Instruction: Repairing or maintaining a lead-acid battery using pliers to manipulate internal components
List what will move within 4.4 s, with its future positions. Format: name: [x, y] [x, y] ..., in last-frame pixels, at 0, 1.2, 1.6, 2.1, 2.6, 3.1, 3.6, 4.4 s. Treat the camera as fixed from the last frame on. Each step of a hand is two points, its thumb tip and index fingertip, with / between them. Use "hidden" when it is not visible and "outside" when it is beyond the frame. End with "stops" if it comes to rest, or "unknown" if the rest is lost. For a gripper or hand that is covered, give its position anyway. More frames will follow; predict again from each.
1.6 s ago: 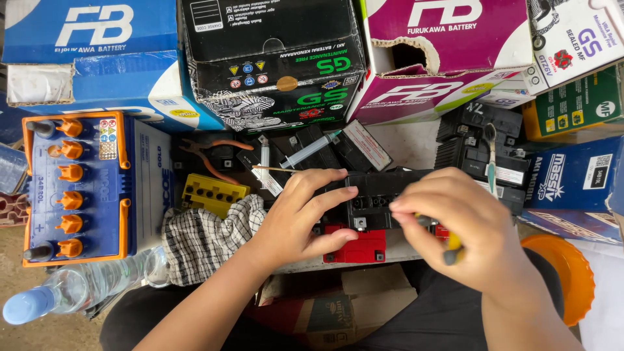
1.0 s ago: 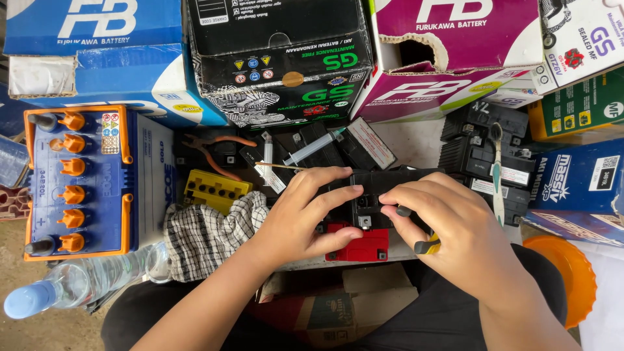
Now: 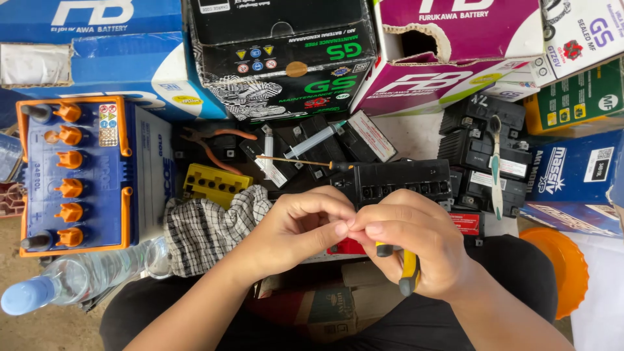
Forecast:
yellow and gray handled cutting pliers: [406, 261] [512, 189] [506, 185] [506, 159] [475, 162] [468, 175] [464, 185] [472, 187]
left hand: [347, 227]/[357, 226] [280, 203]/[274, 215] [282, 202]/[282, 209] [283, 201]/[287, 201] [341, 230]/[338, 168] [368, 229]/[370, 194] stops
right hand: [356, 234]/[373, 229] [494, 155]/[528, 149] [486, 154]/[518, 146] [540, 157]/[558, 101] [519, 142]/[506, 120] [492, 159]/[477, 137] [473, 176]/[460, 135] [489, 191]/[481, 145]

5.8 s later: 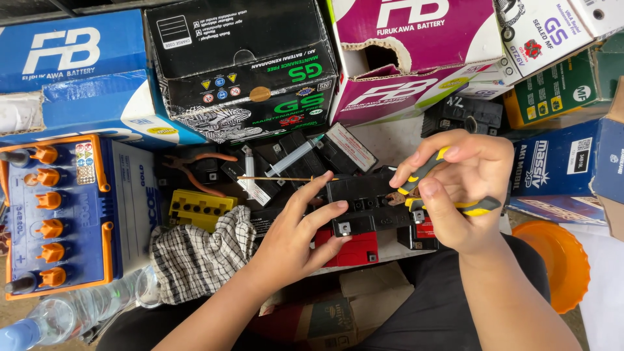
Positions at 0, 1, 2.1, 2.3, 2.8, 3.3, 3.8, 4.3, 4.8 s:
right hand: [427, 178]/[455, 161] [443, 173]/[470, 157] [430, 189]/[463, 176] [429, 188]/[463, 176] [421, 186]/[444, 152] [442, 180]/[453, 155] [449, 164]/[455, 146] [435, 191]/[450, 146] [441, 176]/[454, 150]

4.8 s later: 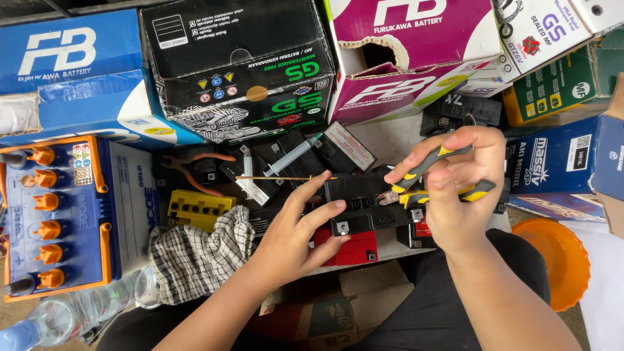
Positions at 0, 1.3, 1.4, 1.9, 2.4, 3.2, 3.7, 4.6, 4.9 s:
black and white checkered cloth: [201, 256] [201, 256] [201, 256] [201, 256] [201, 256] [201, 256] [201, 256] [216, 262] [213, 264]
small black rubber cell cap: hidden [379, 208] [378, 208] [344, 202] hidden hidden hidden hidden hidden
left hand: [345, 235]/[340, 204] [377, 218]/[376, 205] [377, 216]/[377, 206] [343, 208]/[340, 198] [275, 224]/[271, 216] [275, 221]/[273, 220] [277, 226]/[277, 219] [247, 255]/[235, 200] [231, 255]/[240, 212]
right hand: [437, 175]/[451, 148] [466, 161]/[468, 153] [464, 166]/[466, 155] [479, 181]/[475, 148] [473, 169]/[471, 141] [471, 159]/[469, 142] [469, 158]/[470, 141] [472, 157]/[468, 141] [477, 154]/[468, 141]

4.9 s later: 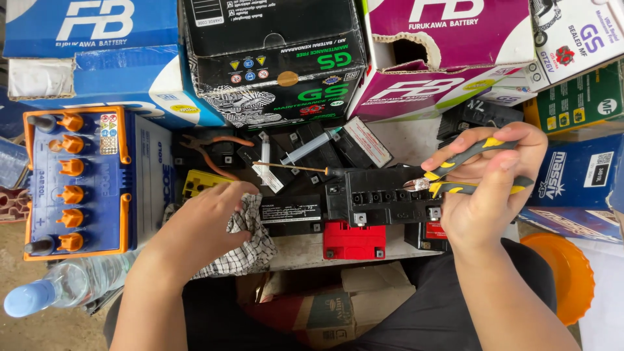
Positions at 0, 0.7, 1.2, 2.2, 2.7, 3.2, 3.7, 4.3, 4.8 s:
black and white checkered cloth: [227, 244] [207, 249] [211, 253] [203, 240] stops
left hand: [243, 239]/[255, 196] [190, 227]/[216, 218] [242, 194]/[261, 179] [380, 234]/[373, 165] [380, 236]/[372, 169] stops
right hand: [510, 154]/[498, 143] [549, 157]/[510, 136] [567, 153]/[507, 128] [553, 140]/[506, 125] [544, 148]/[493, 132] [552, 154]/[494, 134] [545, 193]/[493, 148] [540, 203]/[492, 116] [542, 204]/[489, 109]

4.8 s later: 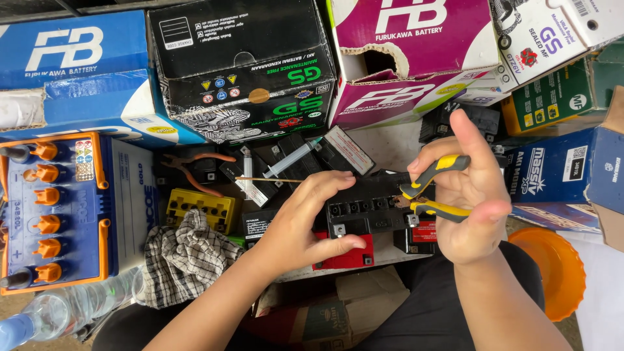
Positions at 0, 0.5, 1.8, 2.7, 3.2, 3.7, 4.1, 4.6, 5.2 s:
yellow and gray handled cutting pliers: [432, 191] [427, 195] [425, 180] [424, 180] [430, 187] [425, 195] [422, 200] [430, 215] [444, 205]
right hand: [507, 209]/[457, 115] [492, 225]/[454, 116] [505, 158]/[417, 122] [510, 155]/[427, 133] [511, 182]/[438, 139] [464, 213]/[428, 149] [454, 226]/[426, 157] [487, 272]/[453, 193] [518, 251]/[479, 179]

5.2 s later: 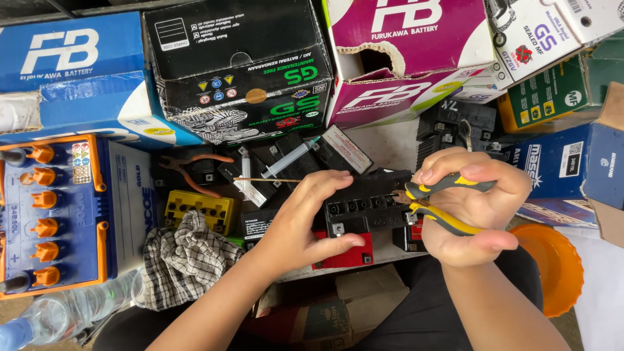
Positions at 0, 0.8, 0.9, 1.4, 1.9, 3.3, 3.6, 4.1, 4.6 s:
yellow and gray handled cutting pliers: [438, 202] [430, 192] [430, 190] [428, 181] [426, 191] [422, 189] [423, 189] [426, 189] [429, 198]
left hand: [360, 246]/[350, 182] [360, 246]/[350, 182] [360, 245]/[350, 181] [360, 246]/[350, 182] [361, 245]/[349, 183] [360, 244]/[349, 181] [360, 244]/[349, 181] [371, 229]/[362, 191] [370, 223]/[371, 207]
right hand: [511, 247]/[472, 176] [497, 204]/[453, 162] [497, 196]/[452, 158] [494, 159]/[449, 139] [467, 195]/[453, 158] [444, 189]/[447, 161] [439, 177]/[444, 161] [443, 168]/[449, 161] [453, 183]/[461, 167]

